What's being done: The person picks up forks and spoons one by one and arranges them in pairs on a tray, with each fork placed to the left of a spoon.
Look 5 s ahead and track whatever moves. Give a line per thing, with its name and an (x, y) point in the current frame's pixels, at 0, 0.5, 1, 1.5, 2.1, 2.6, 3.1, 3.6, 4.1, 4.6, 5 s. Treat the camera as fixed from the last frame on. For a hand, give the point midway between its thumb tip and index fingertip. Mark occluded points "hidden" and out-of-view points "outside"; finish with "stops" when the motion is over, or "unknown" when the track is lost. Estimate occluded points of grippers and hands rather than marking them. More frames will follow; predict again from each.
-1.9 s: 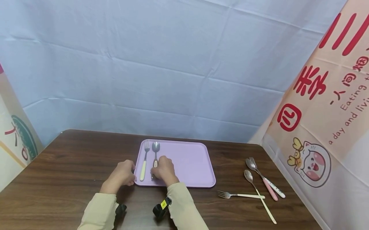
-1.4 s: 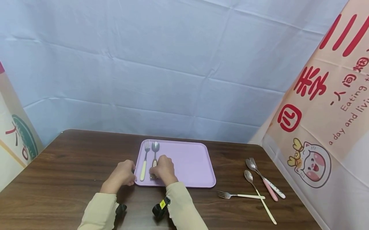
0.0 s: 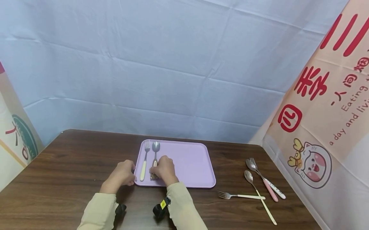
right hand: (158, 170) (158, 170) (158, 170) (159, 171) (161, 171) (159, 173) (162, 170) (172, 169) (184, 168) (192, 169) (199, 168)

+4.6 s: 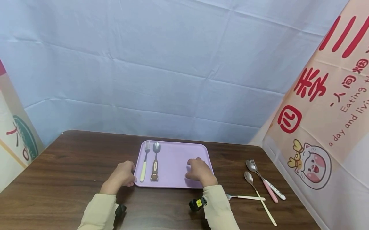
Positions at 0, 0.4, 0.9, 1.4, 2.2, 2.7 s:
right hand: (192, 170) (199, 169) (209, 169) (217, 171) (230, 173) (237, 176)

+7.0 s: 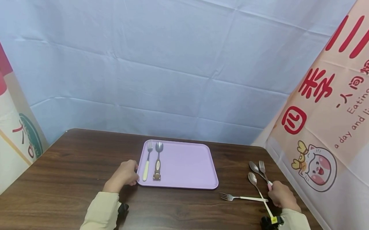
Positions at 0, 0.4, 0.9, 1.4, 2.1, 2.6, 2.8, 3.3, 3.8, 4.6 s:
fork with pink handle: (269, 182) (271, 181) (269, 180) (264, 178) (255, 176) (248, 173) (244, 173) (239, 171) (230, 170) (217, 168)
right hand: (276, 192) (278, 192) (277, 191) (272, 190) (261, 184) (254, 183) (251, 183) (245, 181) (237, 178) (225, 176)

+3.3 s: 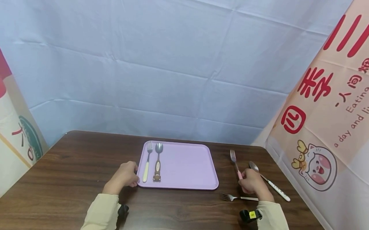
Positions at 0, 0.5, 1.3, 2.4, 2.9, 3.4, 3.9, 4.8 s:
fork with pink handle: (239, 171) (230, 170) (217, 169) (204, 166) (198, 165) (192, 165) (187, 165) (176, 164)
right hand: (245, 181) (237, 178) (225, 177) (210, 174) (203, 172) (197, 171) (192, 171) (182, 172)

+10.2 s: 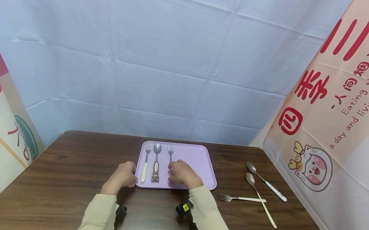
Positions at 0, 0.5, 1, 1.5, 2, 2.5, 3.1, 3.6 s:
right hand: (174, 173) (180, 174) (190, 174) (198, 173) (207, 173) (215, 174) (225, 176) (233, 179)

